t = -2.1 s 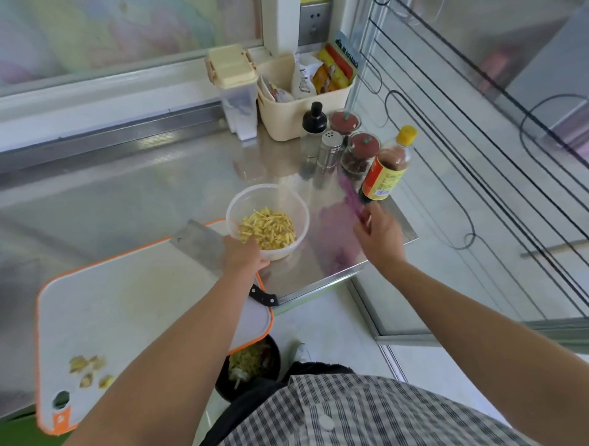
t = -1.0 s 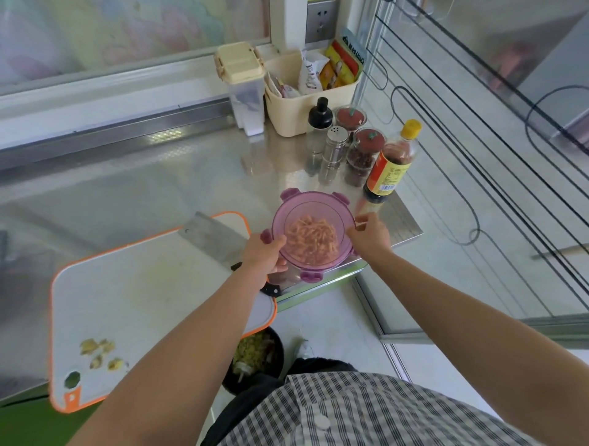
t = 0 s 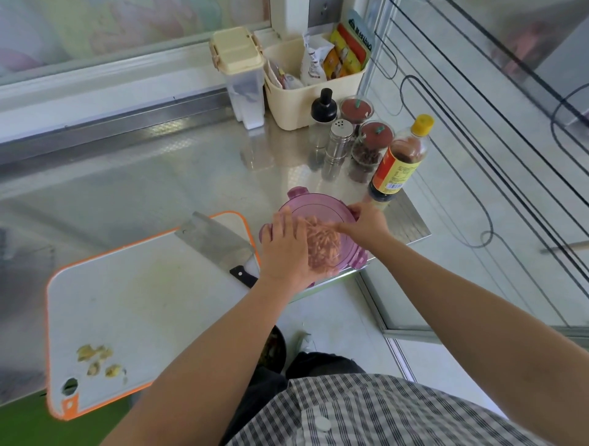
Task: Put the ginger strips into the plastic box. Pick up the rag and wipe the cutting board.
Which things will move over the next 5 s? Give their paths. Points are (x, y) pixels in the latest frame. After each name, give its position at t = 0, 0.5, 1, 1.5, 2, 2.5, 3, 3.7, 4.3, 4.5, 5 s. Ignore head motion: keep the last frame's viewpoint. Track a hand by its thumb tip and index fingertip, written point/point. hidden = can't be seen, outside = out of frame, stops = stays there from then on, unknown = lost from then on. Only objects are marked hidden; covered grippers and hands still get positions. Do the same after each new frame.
purple plastic lid: (315, 233) (313, 233) (315, 228) (315, 230) (313, 225) (314, 227) (315, 223) (327, 220) stops
white cutting board with orange rim: (155, 307) (155, 307) (155, 307) (155, 307) (155, 307) (155, 307) (155, 307) (155, 307) (155, 307) (154, 306) (161, 287)
small pile of ginger scraps: (98, 360) (98, 360) (98, 360) (98, 360) (98, 360) (98, 360) (98, 360) (98, 360) (98, 360) (98, 360) (126, 351)
left hand: (336, 269)/(297, 213) (304, 236)/(274, 233) (312, 225)/(270, 207) (310, 232)/(274, 200) (299, 230)/(267, 233) (317, 280)/(311, 226) (303, 278)/(303, 234) (215, 291)/(214, 275) (127, 380)/(83, 338) (127, 369)/(80, 335) (135, 351)/(115, 321)
right hand: (326, 225)/(345, 210) (329, 224)/(348, 208) (327, 231)/(357, 234) (320, 224)/(339, 198) (323, 222)/(351, 204) (318, 233)/(324, 208) (322, 239)/(334, 201) (247, 262)/(242, 251) (181, 374)/(171, 320) (189, 366)/(172, 318) (198, 342)/(178, 300)

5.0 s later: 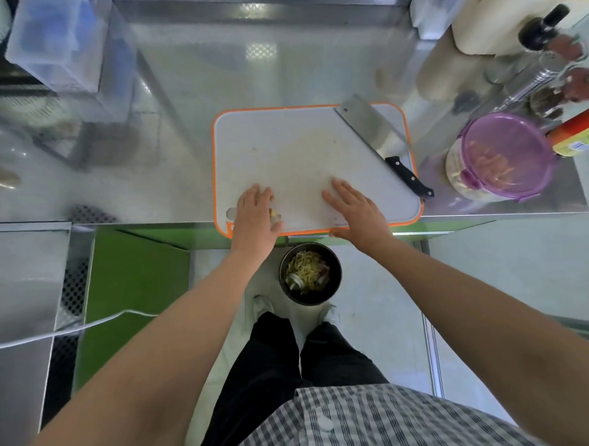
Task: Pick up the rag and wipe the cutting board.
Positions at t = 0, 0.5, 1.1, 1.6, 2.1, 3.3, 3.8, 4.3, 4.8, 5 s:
small pile of ginger scraps: (273, 215) (291, 215) (308, 241) (323, 262) hidden hidden hidden hidden hidden hidden
left hand: (281, 218)/(267, 186) (298, 222)/(281, 194) (309, 228)/(307, 198) (310, 228)/(315, 204) (310, 226)/(316, 206) (310, 241)/(319, 229) (306, 236)/(307, 212) (321, 260)/(332, 233) (300, 242)/(292, 234) (295, 240)/(297, 248)
right hand: (332, 232)/(325, 188) (360, 219)/(342, 185) (352, 213)/(335, 191) (357, 211)/(342, 191) (360, 229)/(339, 213) (362, 225)/(345, 217) (366, 226)/(349, 222) (367, 231)/(349, 222) (374, 230)/(362, 210) (363, 238)/(354, 212)

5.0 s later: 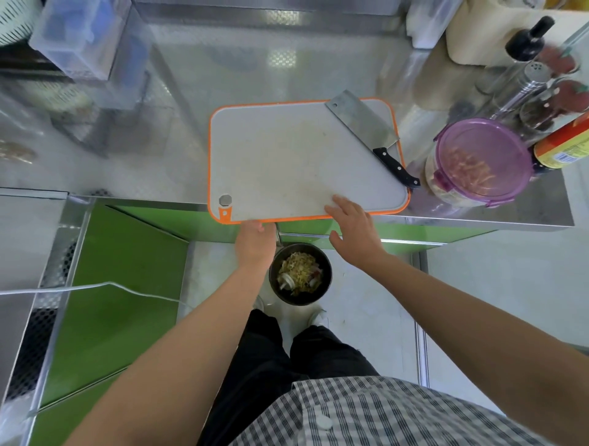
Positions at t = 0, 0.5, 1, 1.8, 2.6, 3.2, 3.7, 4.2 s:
left hand: (267, 226)/(266, 234) (228, 193)/(227, 211) outside unknown
right hand: (334, 231)/(328, 205) (278, 181)/(278, 187) outside unknown

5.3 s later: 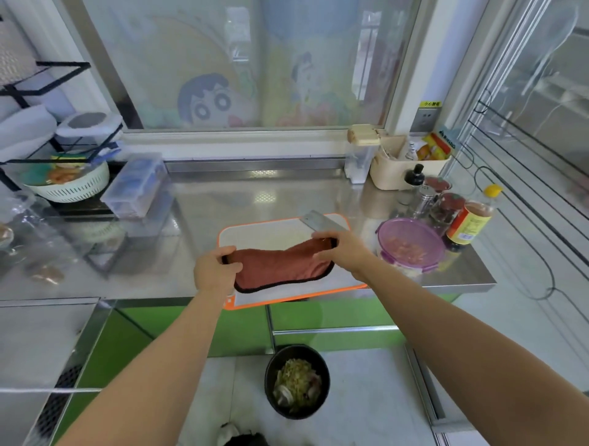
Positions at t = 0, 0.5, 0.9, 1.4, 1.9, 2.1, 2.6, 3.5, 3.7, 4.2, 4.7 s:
reddish-brown rag with black trim: (281, 266) (289, 274) (295, 282) (299, 266) (306, 238) (292, 256) (297, 248) (286, 280) (281, 275) (281, 259) (285, 227)
left hand: (239, 265)/(234, 249) (246, 257)/(249, 259) (272, 250)/(294, 265) (246, 273)/(250, 266) (249, 274)/(251, 262) (249, 273)/(252, 261) (250, 277)/(251, 260) (246, 288)/(249, 269) (245, 286)/(249, 268) (238, 277)/(241, 269) (237, 265)/(236, 251)
right hand: (315, 257)/(315, 235) (324, 245)/(334, 251) (288, 279)/(285, 274) (279, 272)/(304, 259) (309, 244)/(303, 236) (301, 259)/(290, 259) (310, 255)/(295, 254) (300, 276)/(286, 279) (294, 280)/(282, 283) (294, 259)/(280, 257) (293, 232)/(284, 229)

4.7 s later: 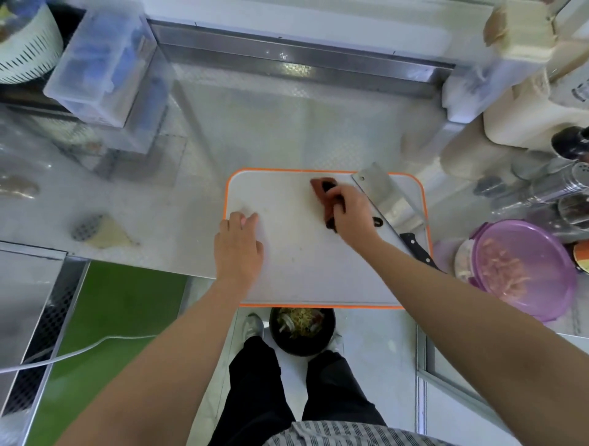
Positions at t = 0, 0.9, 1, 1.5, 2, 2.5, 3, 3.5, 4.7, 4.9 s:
reddish-brown rag with black trim: (329, 197) (283, 183) (268, 199) (276, 172) (247, 235) (275, 255) (253, 223) (287, 230) (307, 214) (294, 265)
left hand: (249, 241)/(251, 217) (228, 233)/(228, 213) (224, 236)/(225, 212) (213, 230)/(221, 210) (212, 225)/(212, 205) (213, 237)/(218, 212) (209, 247)/(221, 229) (243, 257)/(251, 233) (248, 260)/(255, 236) (247, 260)/(255, 235)
right hand: (339, 207)/(326, 199) (299, 196)/(279, 189) (288, 207)/(268, 205) (286, 184)/(266, 171) (268, 227)/(254, 240) (289, 229)/(273, 248) (273, 213)/(250, 223) (311, 231)/(290, 231) (328, 230)/(306, 207) (321, 267)/(291, 261)

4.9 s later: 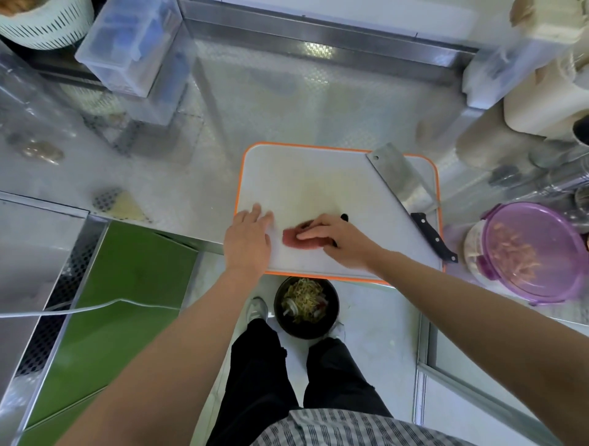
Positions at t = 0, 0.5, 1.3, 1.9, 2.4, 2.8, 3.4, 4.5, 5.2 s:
reddish-brown rag with black trim: (305, 236) (313, 224) (314, 268) (333, 258) (341, 249) (319, 278) (308, 258) (341, 240) (336, 256)
left hand: (259, 229)/(268, 206) (267, 247)/(268, 219) (270, 260)/(268, 226) (277, 265)/(275, 231) (278, 264)/(274, 232) (270, 261)/(275, 236) (256, 250)/(261, 227) (290, 250)/(300, 222) (285, 246)/(300, 224)
right hand: (331, 240)/(302, 232) (334, 238)/(309, 225) (336, 273)/(310, 270) (354, 270)/(329, 256) (356, 272)/(332, 256) (343, 278)/(316, 275) (332, 258)/(303, 255) (364, 252)/(340, 238) (354, 276)/(332, 268)

